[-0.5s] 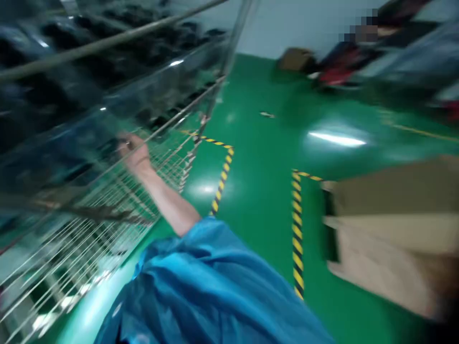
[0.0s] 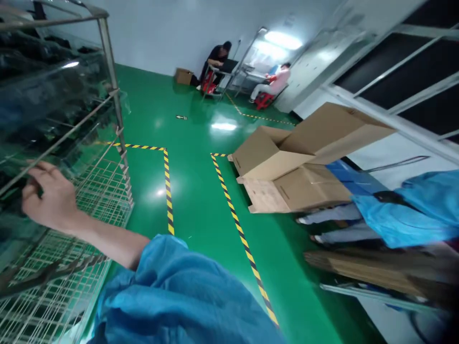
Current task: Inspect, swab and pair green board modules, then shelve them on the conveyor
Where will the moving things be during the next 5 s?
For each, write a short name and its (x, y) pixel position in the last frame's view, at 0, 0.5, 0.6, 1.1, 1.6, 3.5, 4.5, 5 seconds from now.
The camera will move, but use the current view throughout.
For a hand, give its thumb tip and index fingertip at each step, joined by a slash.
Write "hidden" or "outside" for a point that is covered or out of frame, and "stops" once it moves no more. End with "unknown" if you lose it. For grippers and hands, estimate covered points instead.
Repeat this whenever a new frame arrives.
clear tray filled with modules: (50, 143) (16, 163) (16, 163) outside outside hidden hidden hidden
right hand: (36, 179)/(21, 164) (103, 281)/(84, 291) (104, 240)/(89, 238) (32, 167)/(24, 142) (80, 220)/(66, 205) unknown

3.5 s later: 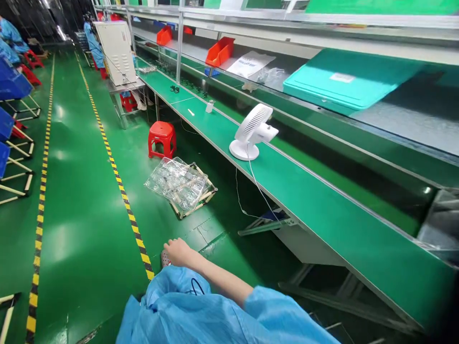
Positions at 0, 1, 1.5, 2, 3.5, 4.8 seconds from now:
empty clear plastic tray: (176, 182) (179, 156) (187, 154) (188, 134) hidden (209, 98)
right hand: (165, 262)/(166, 253) (158, 160)/(162, 162) (167, 156)/(170, 159) (174, 140)/(177, 142) unknown

